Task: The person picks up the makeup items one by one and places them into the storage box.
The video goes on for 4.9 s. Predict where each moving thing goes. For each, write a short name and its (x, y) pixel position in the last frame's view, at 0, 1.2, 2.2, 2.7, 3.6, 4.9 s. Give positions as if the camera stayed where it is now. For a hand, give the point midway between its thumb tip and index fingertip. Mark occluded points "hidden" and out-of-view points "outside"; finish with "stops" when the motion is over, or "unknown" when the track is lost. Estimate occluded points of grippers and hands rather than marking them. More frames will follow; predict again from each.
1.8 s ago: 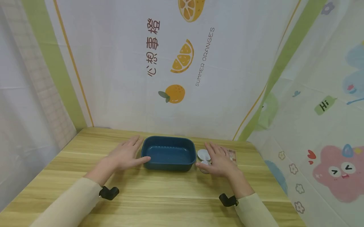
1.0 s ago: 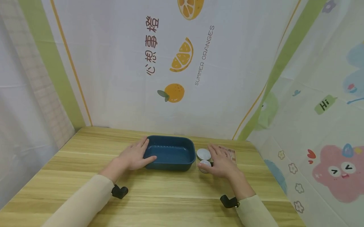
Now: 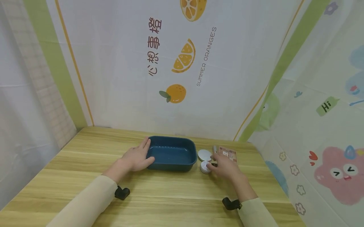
small white round jar: (206, 167) (206, 166) (201, 150) (194, 148) (185, 150) (184, 151)
right hand: (206, 163) (203, 168) (198, 151) (191, 149) (182, 152) (181, 151)

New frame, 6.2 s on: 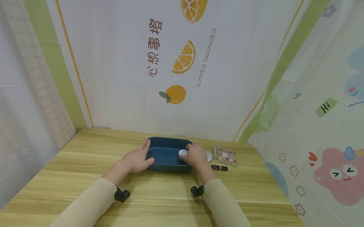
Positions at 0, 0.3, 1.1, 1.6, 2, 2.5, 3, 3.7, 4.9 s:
black lipstick tube: (220, 168) (220, 168) (220, 168) (220, 168) (220, 168) (220, 168) (220, 168) (218, 167) (213, 160)
right hand: (181, 154) (181, 153) (181, 149) (188, 144) (197, 144) (208, 150) (216, 164) (217, 169) (210, 163)

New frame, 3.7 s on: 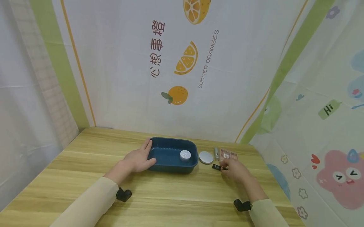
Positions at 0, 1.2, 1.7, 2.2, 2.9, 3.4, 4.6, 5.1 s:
black lipstick tube: (220, 168) (215, 161) (210, 157) (205, 155) (193, 154) (188, 158) (186, 163) (182, 164)
right hand: (218, 170) (212, 164) (206, 159) (200, 155) (191, 155) (186, 159) stops

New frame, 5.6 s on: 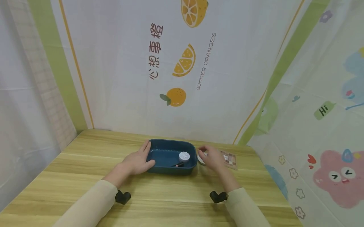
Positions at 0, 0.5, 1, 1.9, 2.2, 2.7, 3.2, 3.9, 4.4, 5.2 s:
flat round white compact: (202, 158) (202, 158) (204, 158) (204, 157) (203, 159) (204, 155) (201, 149) (191, 148) (188, 150) (180, 151)
right hand: (196, 151) (209, 154) (201, 158) (201, 160) (201, 161) (202, 156) (199, 150) (188, 149) (184, 151) (177, 153)

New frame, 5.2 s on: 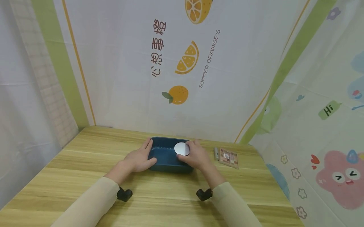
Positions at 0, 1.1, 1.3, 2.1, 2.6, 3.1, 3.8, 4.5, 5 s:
flat round white compact: (182, 149) (170, 153) (168, 154) (166, 155) stops
right hand: (179, 151) (167, 155) (166, 155) (163, 157) (162, 158) (166, 155) (173, 148) (187, 141) (201, 144)

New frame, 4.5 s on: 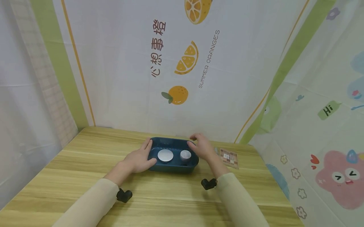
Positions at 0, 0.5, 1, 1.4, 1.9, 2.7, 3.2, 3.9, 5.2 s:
slim silver tube: (216, 151) (215, 151) (215, 152) (214, 152) (210, 154) (207, 151) (201, 145) (193, 143) (177, 154)
right hand: (186, 141) (201, 144) (211, 150) (211, 153) (210, 157) (205, 156) (200, 149) (191, 146) (176, 155)

